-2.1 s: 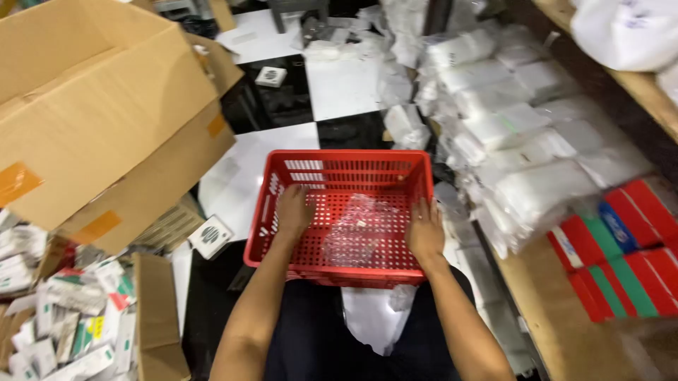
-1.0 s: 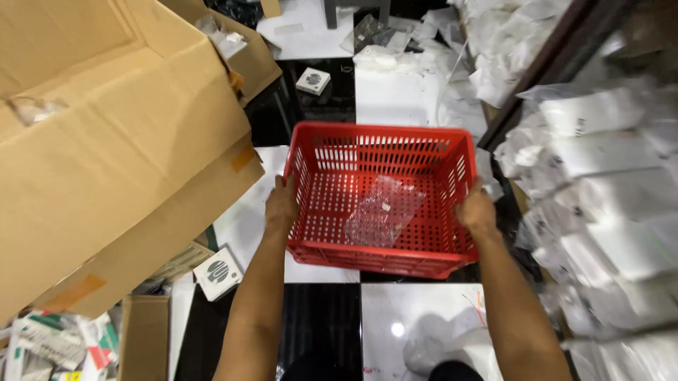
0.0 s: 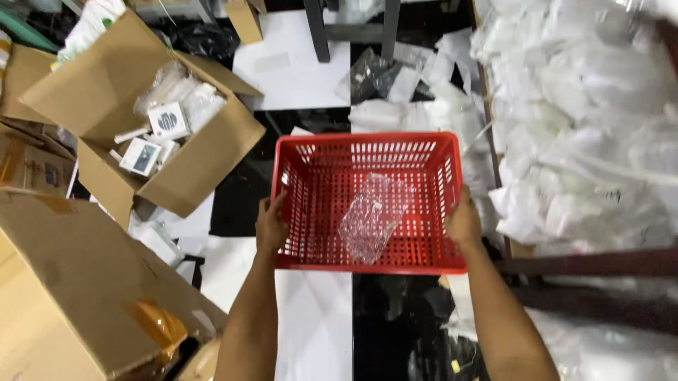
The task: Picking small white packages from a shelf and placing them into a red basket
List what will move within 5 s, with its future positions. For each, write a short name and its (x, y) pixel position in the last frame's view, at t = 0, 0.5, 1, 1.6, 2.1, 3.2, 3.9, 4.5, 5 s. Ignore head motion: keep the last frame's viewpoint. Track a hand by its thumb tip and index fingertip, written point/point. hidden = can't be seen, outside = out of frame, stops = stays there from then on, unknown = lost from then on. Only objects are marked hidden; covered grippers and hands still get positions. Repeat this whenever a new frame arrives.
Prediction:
red plastic basket: (368, 202) (361, 175) (367, 146) (372, 122) (373, 91) (376, 76) (381, 65) (381, 66) (377, 76)
left hand: (279, 224)/(286, 194) (287, 187)/(292, 161) (289, 150)/(295, 127) (300, 128)/(305, 106) (305, 95)/(310, 74) (314, 62)/(311, 42) (325, 67)/(313, 40) (326, 62)/(315, 38) (319, 68)/(313, 45)
right hand: (447, 215)/(463, 189) (430, 183)/(442, 163) (436, 152)/(450, 138) (441, 131)/(455, 113) (437, 98)/(451, 86) (440, 94)/(454, 81) (447, 77)/(459, 70) (447, 83)/(463, 73) (446, 93)/(460, 82)

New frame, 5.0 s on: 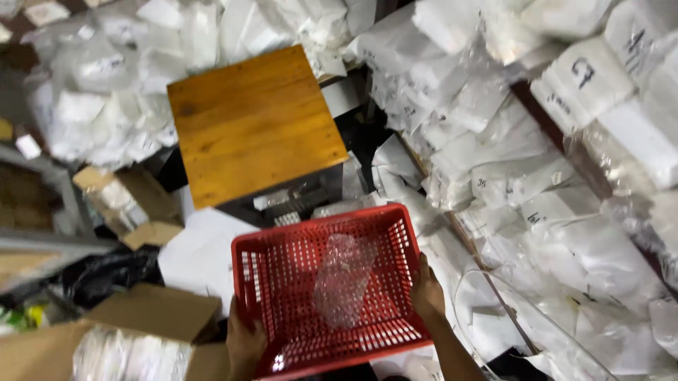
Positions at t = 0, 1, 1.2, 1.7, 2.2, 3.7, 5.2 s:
red plastic basket: (329, 291) (339, 294) (341, 294) (381, 307) (377, 313) (390, 326) (390, 326)
left hand: (257, 325)/(233, 299) (256, 348)/(237, 321) (261, 354)/(239, 324) (305, 356)/(285, 320) (305, 365)/(288, 331) outside/(408, 366) outside
right hand: (415, 275)/(423, 253) (421, 297)/(427, 273) (425, 300)/(430, 275) (467, 329)/(476, 307) (475, 338)/(489, 313) outside outside

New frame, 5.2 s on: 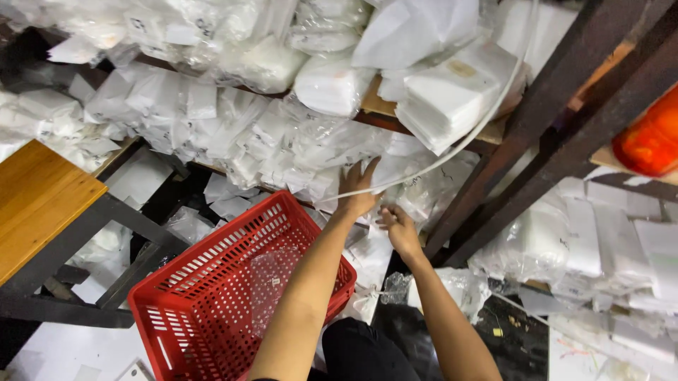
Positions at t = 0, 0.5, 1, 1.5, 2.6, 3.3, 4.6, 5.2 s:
white wrapped package: (394, 171) (381, 192) (369, 238) (286, 291) (207, 313) stops
left hand: (383, 190)/(378, 155) (383, 219)/(373, 192) (379, 277)/(347, 245) (307, 329)/(261, 300) (181, 317)/(171, 321) (178, 332)/(191, 343) (294, 239)/(289, 228) (415, 209)/(406, 219)
right hand: (385, 208)/(381, 207) (391, 206)/(375, 209) (377, 248)/(391, 232) (298, 306)/(295, 275) (174, 319)/(198, 307) (170, 338)/(178, 313) (307, 243)/(306, 227) (417, 224)/(412, 219)

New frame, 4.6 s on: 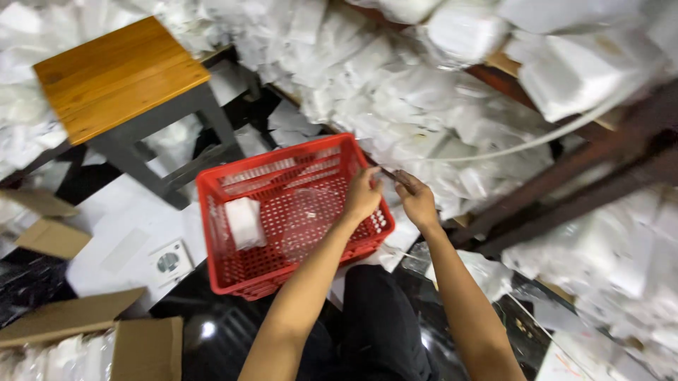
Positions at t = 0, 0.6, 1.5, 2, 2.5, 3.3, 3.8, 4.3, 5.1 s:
flat white rectangular package: hidden (491, 187) (472, 185) (360, 196) (292, 204) (232, 212) (236, 211) (241, 216) (241, 216)
left hand: (382, 180)/(379, 169) (500, 194)/(483, 202) (476, 197)/(451, 190) (357, 221)/(339, 208) (277, 235)/(264, 220) (234, 223)/(235, 231) (234, 225)/(234, 230) (234, 205)/(231, 202) (435, 179)/(432, 173)
right hand: (396, 187)/(397, 172) (499, 208)/(494, 203) (484, 197)/(486, 201) (365, 221)/(378, 205) (286, 231)/(299, 203) (231, 222)/(240, 206) (233, 218)/(239, 208) (248, 196)/(256, 200) (460, 174)/(452, 177)

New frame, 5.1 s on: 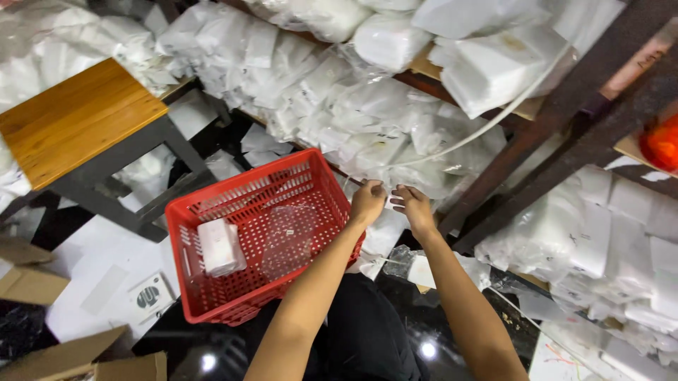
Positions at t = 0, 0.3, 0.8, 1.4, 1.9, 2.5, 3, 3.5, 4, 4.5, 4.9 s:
white package in clear plastic bag: (400, 180) (400, 180) (418, 163) (412, 185) (414, 202) (360, 231) (318, 246) (315, 248) (274, 232) (247, 241) (257, 228)
thin white sleeve: hidden hidden hidden hidden hidden hidden hidden hidden (230, 244) (208, 251) (248, 268)
left hand: (384, 191)/(382, 184) (411, 185)/(393, 176) (412, 159)/(397, 164) (399, 189)/(391, 197) (409, 214)/(395, 214) (356, 272)/(342, 234) (314, 279)/(298, 249) (290, 278)/(296, 251) (228, 263)/(233, 264) (202, 258)/(206, 263) (239, 270)/(234, 266)
right hand: (401, 185)/(397, 187) (423, 185)/(438, 183) (421, 175)/(433, 172) (418, 207)/(420, 211) (438, 204)/(442, 207) (350, 258)/(369, 230) (312, 278)/(324, 239) (302, 284)/(319, 237) (261, 255)/(274, 228) (238, 259)/(251, 239) (246, 243)/(261, 228)

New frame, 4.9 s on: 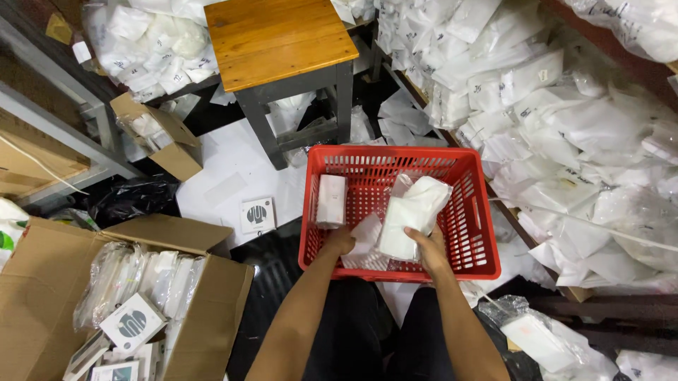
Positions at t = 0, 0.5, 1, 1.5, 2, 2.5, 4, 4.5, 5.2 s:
white package in clear plastic bag: (412, 217) (393, 223) (352, 215) (347, 202) (378, 219) (472, 283) (437, 262) (411, 247) (337, 197)
thin white sleeve: (363, 239) (368, 261) stops
left hand: (356, 238)/(350, 230) (387, 260)/(380, 224) (345, 240)/(338, 205) (334, 220)/(330, 198) (349, 204)/(351, 211) (438, 269)/(444, 266) (446, 248)/(435, 234) (395, 233)/(380, 222) (316, 208)/(333, 220)
right hand: (401, 230)/(415, 218) (385, 248)/(398, 223) (338, 243)/(345, 211) (338, 226)/(348, 200) (370, 243)/(388, 210) (454, 299)/(501, 262) (433, 293)/(461, 249) (413, 239)/(423, 222) (336, 186)/(346, 181)

